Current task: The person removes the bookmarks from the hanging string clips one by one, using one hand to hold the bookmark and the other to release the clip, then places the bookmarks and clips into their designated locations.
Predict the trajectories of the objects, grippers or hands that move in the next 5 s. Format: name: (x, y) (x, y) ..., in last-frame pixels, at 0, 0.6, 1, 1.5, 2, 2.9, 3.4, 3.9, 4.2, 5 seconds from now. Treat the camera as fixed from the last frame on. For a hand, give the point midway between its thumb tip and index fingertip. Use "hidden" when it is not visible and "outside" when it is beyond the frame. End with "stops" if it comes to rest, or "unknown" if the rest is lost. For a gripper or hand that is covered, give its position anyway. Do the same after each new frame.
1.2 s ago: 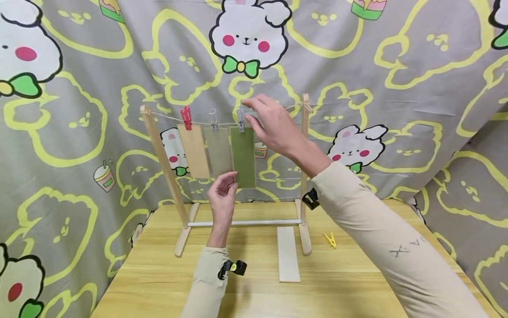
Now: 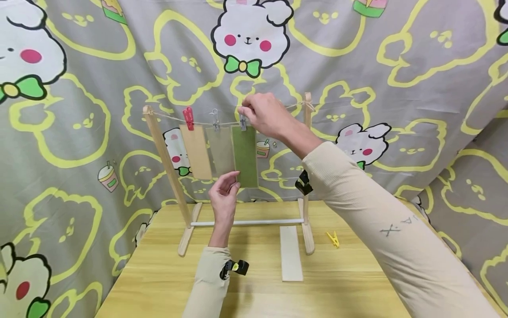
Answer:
green bookmark: (245, 156) (244, 157) (245, 157) (243, 157) (242, 160) (244, 164) (246, 169) (246, 175) (245, 178) (249, 184)
gray clothespin: (243, 120) (242, 121) (242, 119) (239, 109) (239, 107) (247, 107) (258, 114) (272, 124) (277, 131) (291, 149)
left hand: (239, 179) (237, 180) (238, 180) (237, 181) (237, 183) (239, 189) (239, 193) (238, 199) (238, 202) (240, 208)
right hand: (240, 111) (237, 110) (237, 107) (236, 98) (237, 95) (248, 98) (259, 107) (274, 118) (280, 127) (296, 145)

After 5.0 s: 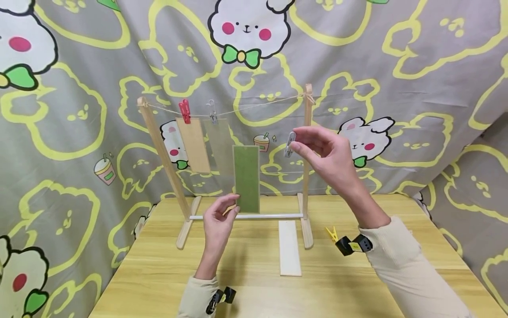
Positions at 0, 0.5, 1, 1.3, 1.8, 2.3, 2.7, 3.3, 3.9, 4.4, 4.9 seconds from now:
green bookmark: (247, 179) (249, 182) (248, 185) (248, 184) (252, 186) (253, 187) (256, 189) (256, 189) (260, 191) (258, 197) (259, 205)
gray clothespin: (290, 144) (297, 158) (306, 171) (313, 183) (324, 191) (334, 199) (342, 198) (350, 199) (359, 198) (358, 200) (360, 207)
left hand: (238, 204) (239, 207) (239, 209) (239, 209) (243, 211) (243, 212) (246, 212) (247, 213) (251, 215) (249, 220) (249, 228)
right hand: (295, 140) (303, 156) (313, 171) (320, 183) (333, 192) (345, 200) (352, 199) (360, 198) (368, 196) (365, 197) (365, 203)

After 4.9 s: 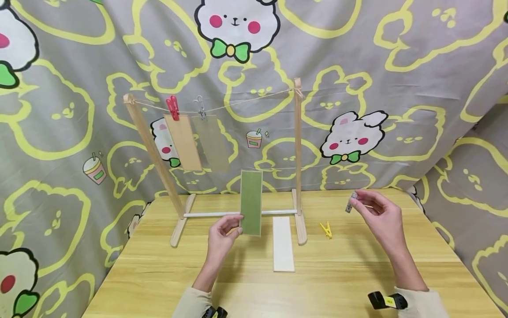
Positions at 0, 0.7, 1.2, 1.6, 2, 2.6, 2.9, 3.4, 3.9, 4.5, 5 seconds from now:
green bookmark: (252, 202) (248, 211) (252, 219) (254, 226) (254, 229) (255, 235) (257, 240) (257, 243) (258, 244) stops
gray clothespin: (352, 202) (355, 208) (352, 214) (350, 217) (349, 220) (346, 225) (346, 227) (344, 229) stops
left hand: (242, 226) (240, 234) (243, 241) (245, 246) (246, 250) (248, 256) (248, 260) (249, 263) (251, 264) (252, 264) (249, 257)
right hand: (357, 198) (359, 202) (355, 207) (352, 210) (351, 213) (347, 218) (347, 219) stops

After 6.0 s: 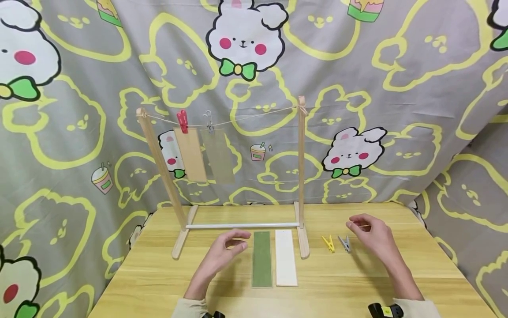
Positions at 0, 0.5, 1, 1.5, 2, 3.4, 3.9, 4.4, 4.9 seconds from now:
left hand: (249, 242) (245, 230) (233, 223) (224, 217) (221, 216) (210, 201) (208, 188) (208, 182) (211, 178)
right hand: (351, 222) (353, 215) (353, 212) (351, 210) (348, 211) (306, 203) (290, 187) (274, 175) (265, 168)

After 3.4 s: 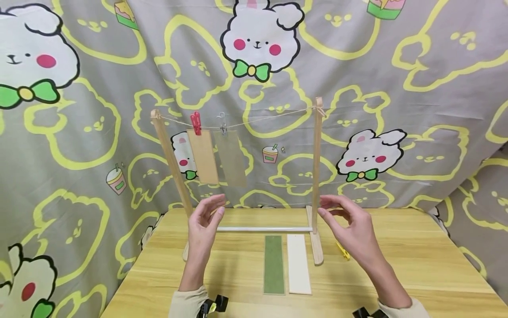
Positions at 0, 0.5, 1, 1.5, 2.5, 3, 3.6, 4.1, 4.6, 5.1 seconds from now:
left hand: (222, 204) (221, 190) (221, 184) (223, 180) (225, 184) (225, 186) (223, 186) (222, 185) stops
right hand: (322, 208) (306, 191) (289, 178) (280, 170) (248, 139) (236, 129) (228, 119) (222, 117) (219, 117) (216, 114)

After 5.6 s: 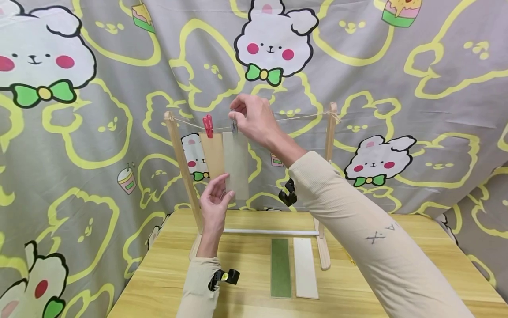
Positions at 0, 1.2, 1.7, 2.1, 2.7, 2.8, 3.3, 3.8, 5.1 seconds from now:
gray-beige bookmark: (236, 165) (236, 174) (240, 179) (242, 184) (241, 188) (241, 189) (242, 192) (246, 195) (253, 204)
gray clothespin: (233, 122) (241, 118) (251, 131) (259, 140) (266, 149) (265, 151) (275, 159) (286, 169) (321, 199)
left hand: (230, 186) (229, 194) (233, 200) (235, 203) (234, 209) (234, 209) (235, 212) (239, 216) (247, 224)
right hand: (229, 110) (238, 110) (251, 123) (259, 132) (266, 142) (267, 144) (276, 154) (289, 165) (328, 198)

